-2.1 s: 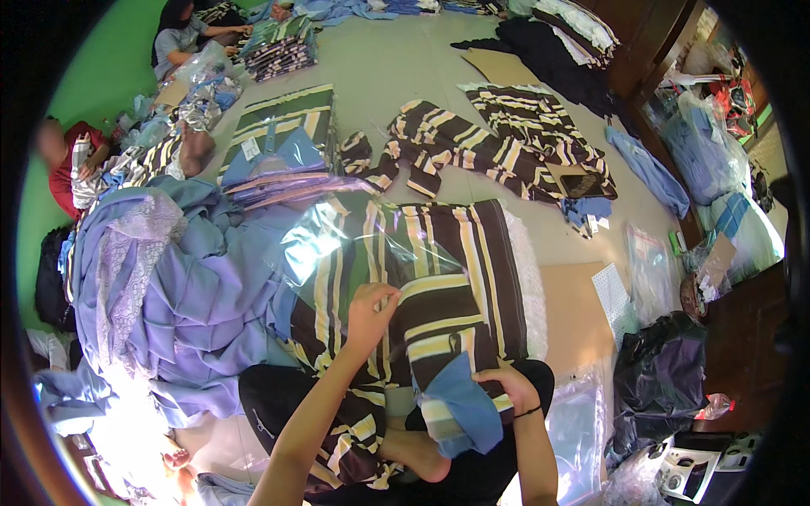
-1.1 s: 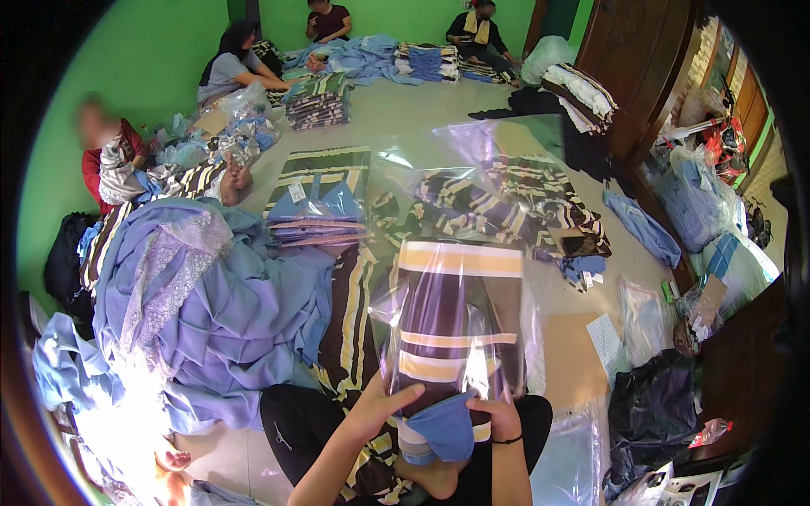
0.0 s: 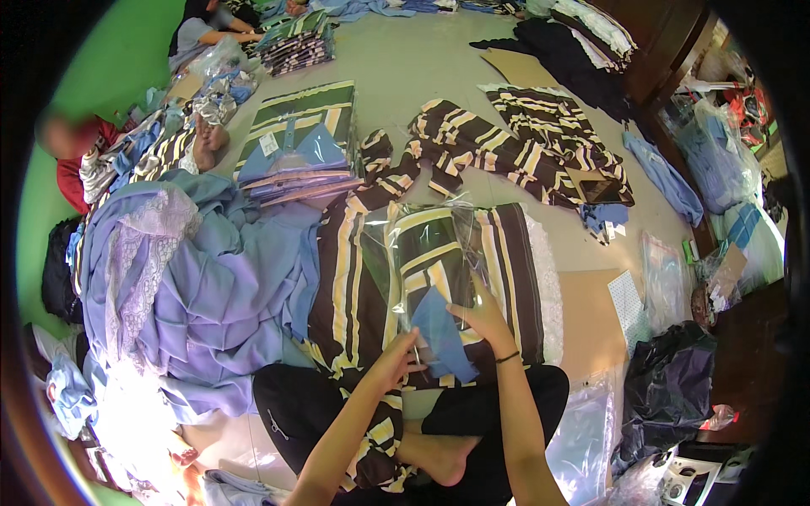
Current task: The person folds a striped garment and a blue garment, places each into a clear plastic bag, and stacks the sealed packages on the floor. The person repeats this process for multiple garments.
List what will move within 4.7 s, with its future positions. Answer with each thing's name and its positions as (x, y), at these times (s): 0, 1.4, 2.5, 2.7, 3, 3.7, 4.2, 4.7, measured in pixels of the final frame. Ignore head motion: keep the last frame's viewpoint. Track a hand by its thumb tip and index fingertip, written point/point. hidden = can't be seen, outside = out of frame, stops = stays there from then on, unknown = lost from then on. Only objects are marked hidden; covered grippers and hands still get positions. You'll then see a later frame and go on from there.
folded striped garment with blue collar: (434, 281) (456, 268) (431, 287) (431, 287) (415, 289) (414, 281) stops
clear plastic bag: (427, 272) (431, 277) (422, 277) (422, 277) (414, 271) (415, 262) (412, 264) (412, 269)
left hand: (412, 328)/(424, 334) (415, 315)/(415, 320) (401, 319)/(395, 316) (405, 320)/(398, 312) (364, 300)/(364, 299) (356, 318)/(347, 314) (382, 356)/(378, 350) (371, 349)/(365, 346)
right hand: (449, 307)/(466, 270) (455, 303)/(448, 268) (502, 322)/(503, 313) (521, 273)/(524, 270) (485, 304)/(485, 304) (478, 322)/(484, 314) (456, 339)/(458, 333) (463, 348)/(467, 342)

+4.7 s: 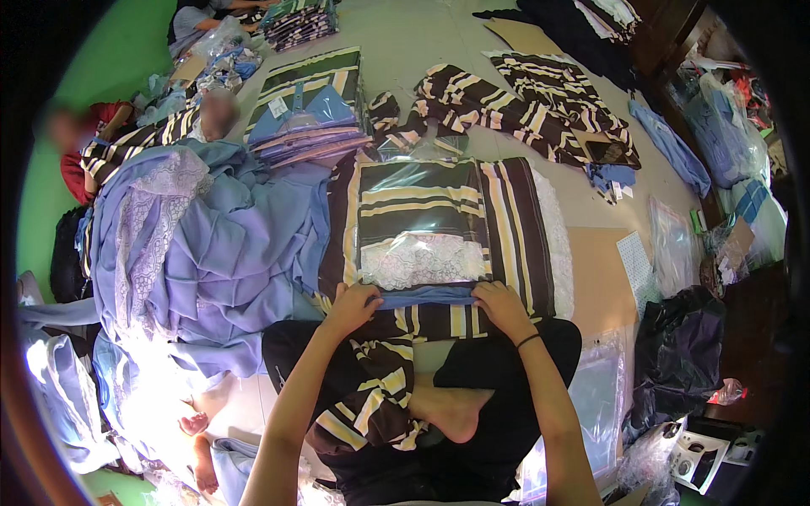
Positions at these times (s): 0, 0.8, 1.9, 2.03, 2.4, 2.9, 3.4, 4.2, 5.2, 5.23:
folded striped garment with blue collar: (421, 231) (424, 234) (384, 225) (385, 225) (382, 221) (432, 315) (450, 151) (435, 234) stops
clear plastic bag: (421, 221) (424, 227) (386, 222) (386, 222) (384, 214) (432, 311) (450, 151) (435, 239) stops
left hand: (382, 303)/(375, 299) (359, 299)/(355, 296) (302, 244)/(303, 249) (301, 246)/(303, 251) (301, 233)/(306, 235) (221, 147)/(238, 140) (287, 168)/(300, 169) (413, 302)/(410, 292) (408, 311)/(413, 302) (409, 308)/(413, 298)
right hand: (474, 301)/(478, 295) (494, 300)/(497, 293) (435, 312)/(434, 313) (421, 309)/(421, 310) (436, 279)/(432, 283) (669, 189)/(657, 192) (609, 180)/(601, 181) (451, 329)/(443, 307) (451, 317)/(445, 296) (447, 317)/(441, 296)

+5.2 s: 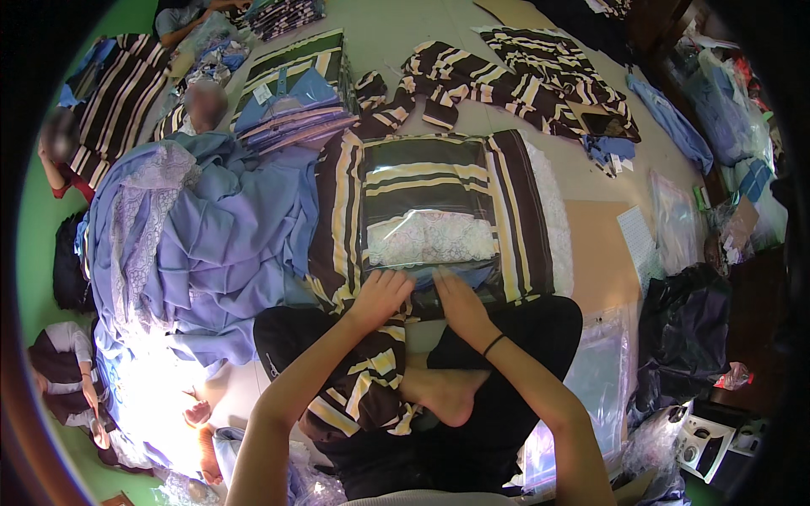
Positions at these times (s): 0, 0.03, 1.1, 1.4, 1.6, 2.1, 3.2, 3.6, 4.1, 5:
folded striped garment with blue collar: (429, 209) (429, 209) (430, 212) (428, 210) (430, 214) (429, 212) (410, 179) (425, 170) (430, 192) (425, 202)
clear plastic bag: (429, 213) (429, 213) (430, 216) (429, 214) (431, 218) (430, 216) (410, 179) (425, 172) (432, 198) (422, 205)
left hand: (401, 290)/(405, 280) (402, 287)/(405, 277) (441, 316)/(441, 287) (446, 295)/(431, 262) (445, 299)/(429, 268) (442, 299)/(431, 265) (428, 189)/(425, 204) (533, 266)/(527, 253) (460, 279)/(451, 265) (439, 285)/(435, 281)
right hand: (446, 295)/(438, 274) (442, 296)/(435, 273) (436, 254)/(432, 238) (435, 256)/(432, 246) (436, 268)/(431, 255) (426, 266)/(418, 250) (432, 263)/(438, 243) (435, 252)/(436, 245) (476, 256)/(463, 250) (405, 229)/(408, 218)

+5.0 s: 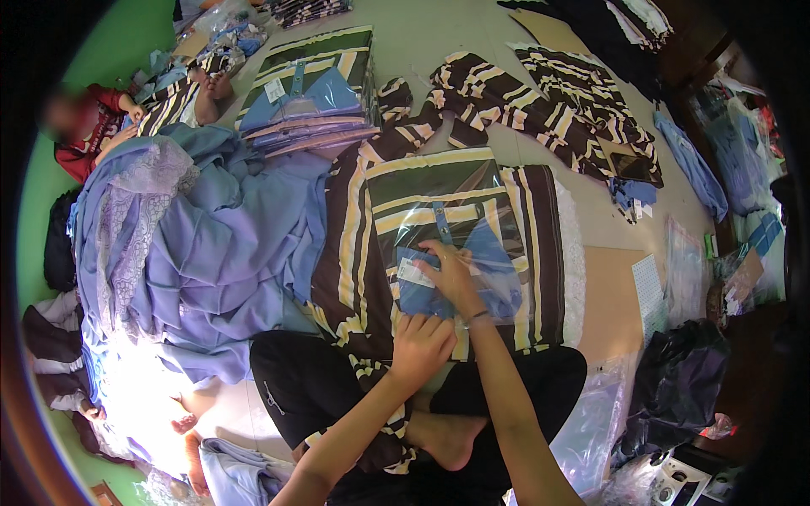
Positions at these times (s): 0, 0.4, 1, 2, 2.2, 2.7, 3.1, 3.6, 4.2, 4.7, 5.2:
left hand: (451, 331)/(448, 328) (449, 340)/(446, 338) (418, 322)/(408, 314) (412, 304)/(404, 300) (411, 304)/(406, 300) (407, 301)/(406, 300) (405, 300)/(405, 298) (413, 304)/(405, 297) (412, 305)/(406, 296) (408, 296)/(404, 290) (431, 331)/(437, 305)
right hand: (418, 261)/(422, 249) (424, 247)/(433, 243) (448, 304)/(462, 266) (459, 302)/(464, 279) (450, 313)/(443, 290) (453, 322)/(457, 290) (428, 318)/(419, 290) (437, 282)/(426, 255) (437, 306)/(458, 273) (468, 384)/(472, 362) (465, 356)/(488, 323)

